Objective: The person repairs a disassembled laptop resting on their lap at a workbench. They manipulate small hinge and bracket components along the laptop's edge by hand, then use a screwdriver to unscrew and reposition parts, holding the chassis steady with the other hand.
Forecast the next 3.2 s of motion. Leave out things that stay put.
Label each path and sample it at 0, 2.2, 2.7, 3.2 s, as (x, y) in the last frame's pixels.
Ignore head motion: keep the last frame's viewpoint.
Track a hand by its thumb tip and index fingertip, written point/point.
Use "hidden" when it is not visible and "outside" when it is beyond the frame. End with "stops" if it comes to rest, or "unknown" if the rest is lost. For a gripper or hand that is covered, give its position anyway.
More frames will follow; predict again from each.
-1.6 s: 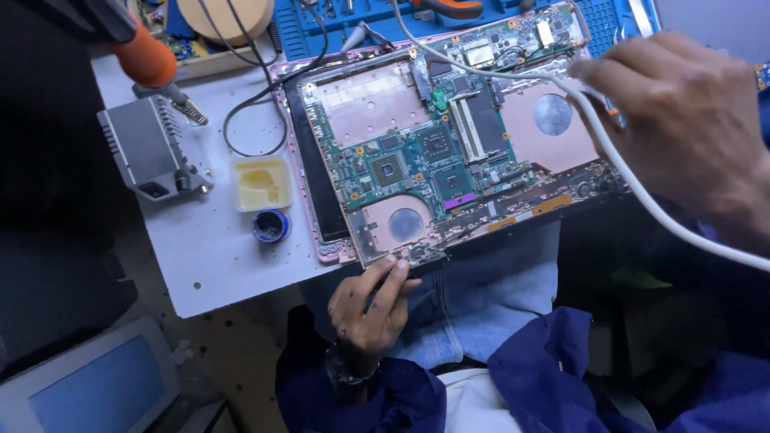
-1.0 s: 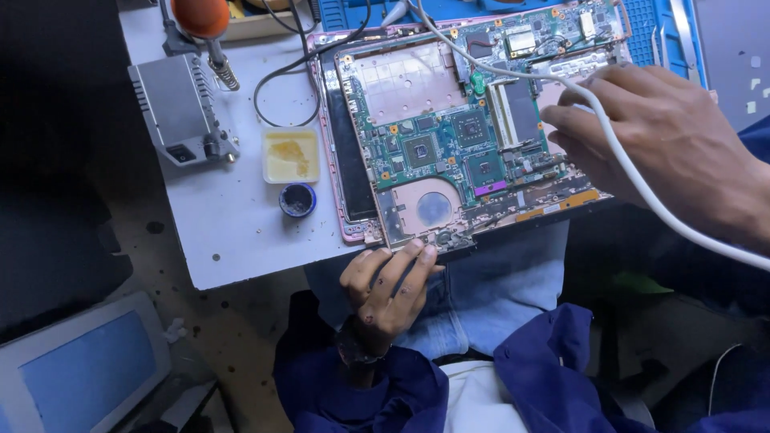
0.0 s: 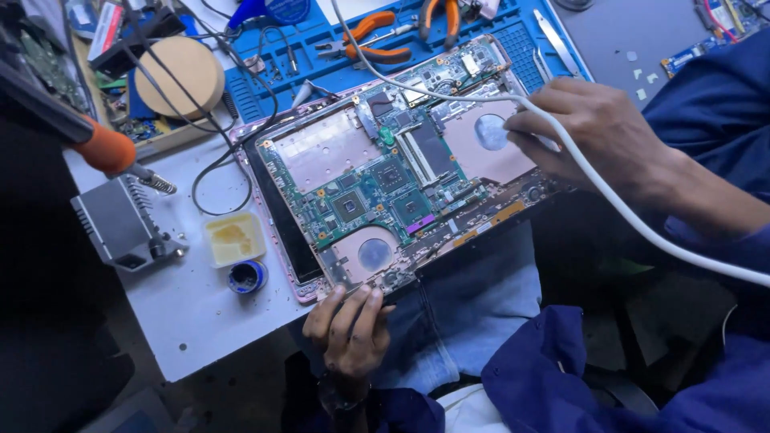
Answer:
right hand: (510, 129)/(520, 130) (545, 287)/(539, 286) (543, 294)/(539, 294) (542, 254)/(535, 241)

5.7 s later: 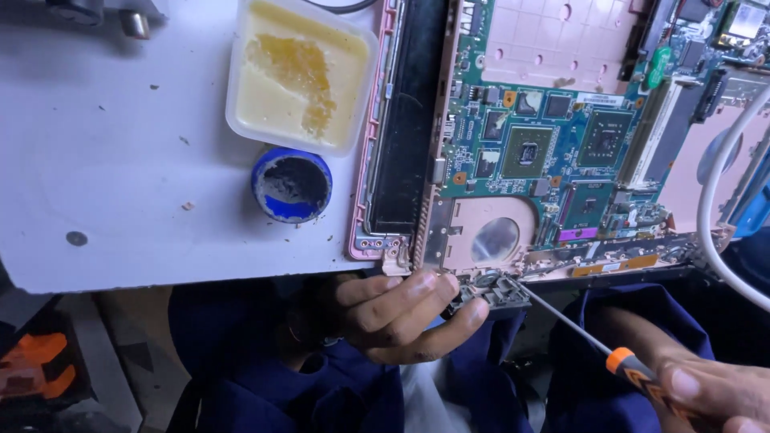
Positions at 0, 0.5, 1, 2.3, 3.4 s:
orange and black screwdriver: (638, 374) (650, 376) (663, 379) (639, 381) (661, 377)
left hand: (476, 314)/(486, 307) (461, 310)/(480, 311) (454, 296)/(480, 311) (453, 335)/(463, 315) (454, 328)/(460, 311)

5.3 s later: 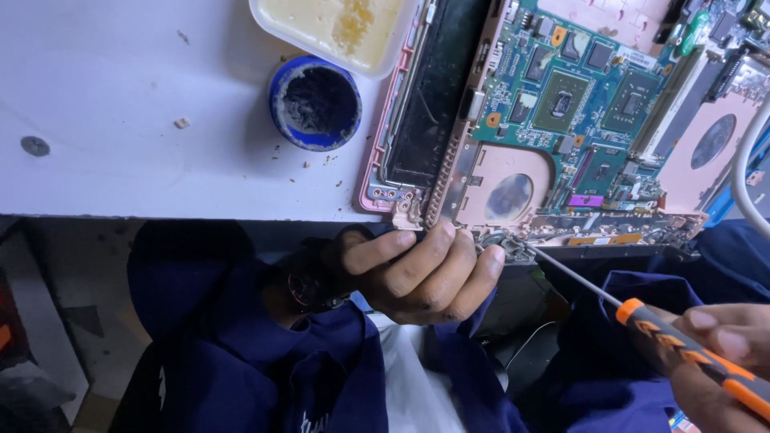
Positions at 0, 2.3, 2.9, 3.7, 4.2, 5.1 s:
pink laptop chassis with exposed motherboard: (652, 111) (652, 111) (622, 119) (616, 125) (597, 121) (608, 125)
orange and black screwdriver: (650, 326) hidden outside (681, 376) (682, 313) (688, 307)
left hand: (489, 266)/(496, 251) (481, 274)/(496, 267) (466, 268)/(467, 265) (468, 287)/(455, 270) (472, 294)/(463, 278) (458, 283)/(461, 281)

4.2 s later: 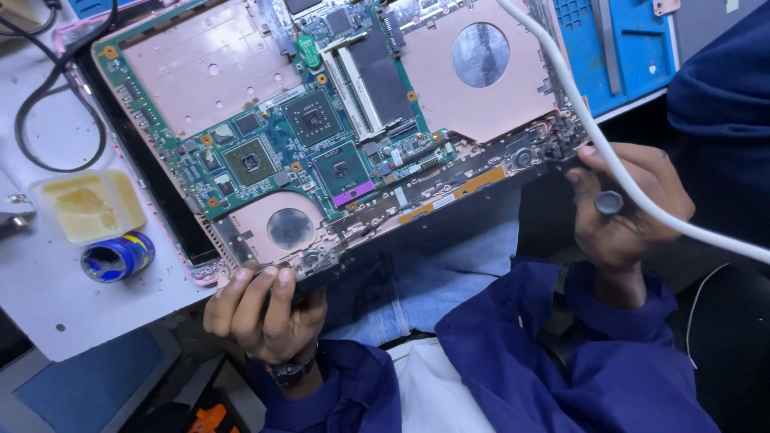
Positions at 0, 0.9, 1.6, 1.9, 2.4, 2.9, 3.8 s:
pink laptop chassis with exposed motherboard: (337, 112) (340, 111) (338, 111) (338, 114) (341, 118) (355, 109) (351, 102)
orange and black screwdriver: (611, 201) (597, 194) (583, 192) (581, 195) (572, 202) (491, 259) (509, 247)
left hand: (316, 288)/(288, 280) (314, 283)/(284, 283) (321, 284)/(289, 281) (424, 326)/(408, 308) (427, 222)/(465, 238) (427, 236)/(442, 236) (281, 287)/(257, 281)
right hand: (573, 160)/(587, 152) (572, 158)/(575, 145) (554, 158)/(572, 142) (549, 160)/(571, 144) (558, 180)/(575, 150) (479, 236)/(467, 207) (479, 204)/(477, 188)

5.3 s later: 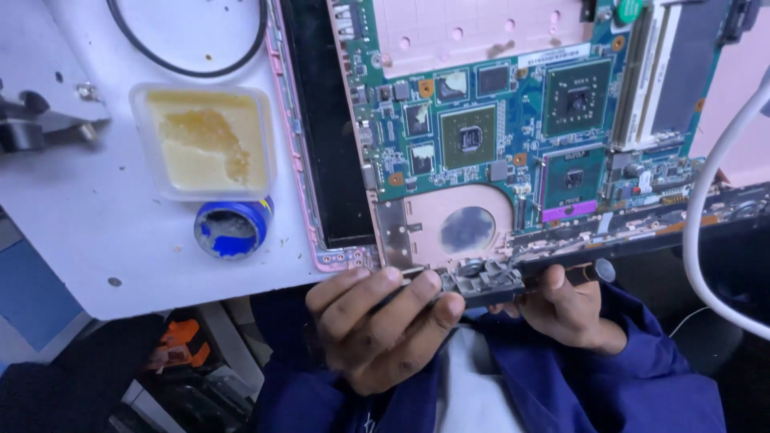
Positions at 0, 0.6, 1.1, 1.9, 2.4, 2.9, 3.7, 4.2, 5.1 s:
pink laptop chassis with exposed motherboard: (611, 99) (616, 102) (611, 85) (554, 72) (581, 86) (577, 92) (565, 94) (565, 93) (560, 102)
orange and black screwdriver: (565, 278) (578, 286) (609, 263) (678, 240) outside outside outside outside outside
left hand: (456, 307)/(457, 306) (448, 311)/(457, 300) (480, 291)/(491, 289) (695, 308)/(699, 286) (700, 280)/(702, 270) (706, 263)/(710, 263) (724, 254)/(722, 249) (715, 249)/(711, 244) outside
right hand: (552, 274)/(524, 264) (508, 300)/(559, 274) (607, 258)/(553, 279) (664, 214)/(621, 235) outside outside outside outside outside

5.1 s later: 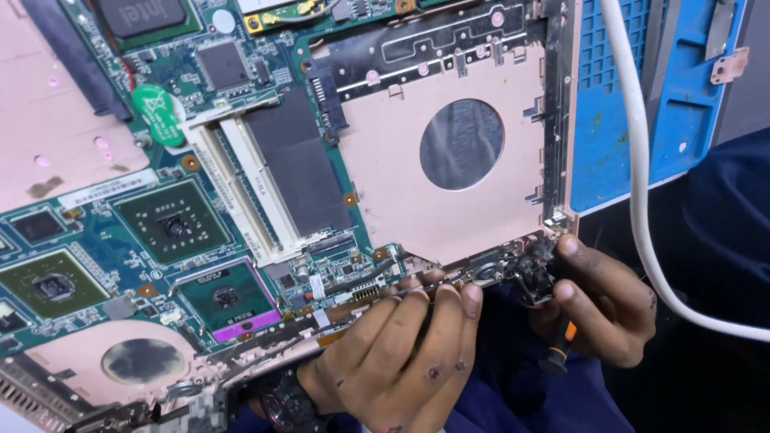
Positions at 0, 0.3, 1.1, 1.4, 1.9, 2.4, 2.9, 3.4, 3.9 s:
pink laptop chassis with exposed motherboard: (229, 204) (225, 209) (226, 213) (224, 207) (229, 205) (233, 203) (241, 206) (254, 185) (254, 181)
orange and black screwdriver: (569, 332) (572, 332) (572, 330) (571, 337) (607, 333) (604, 303) (548, 346) (492, 359) (494, 342)
left hand: (482, 301)/(481, 295) (483, 290)/(466, 305) (484, 292)/(488, 289) (484, 293)/(489, 299) (482, 324)/(480, 322) (486, 321)/(481, 318) (486, 342)/(460, 349) (433, 368)/(429, 368) (348, 366)/(338, 345)
right hand: (548, 296)/(570, 287) (543, 292)/(570, 293) (536, 283)/(569, 275) (534, 289)/(562, 277) (547, 312)/(581, 255) (547, 295)/(556, 258) (525, 296)/(546, 299) (491, 331)/(479, 306) (461, 330)/(452, 311)

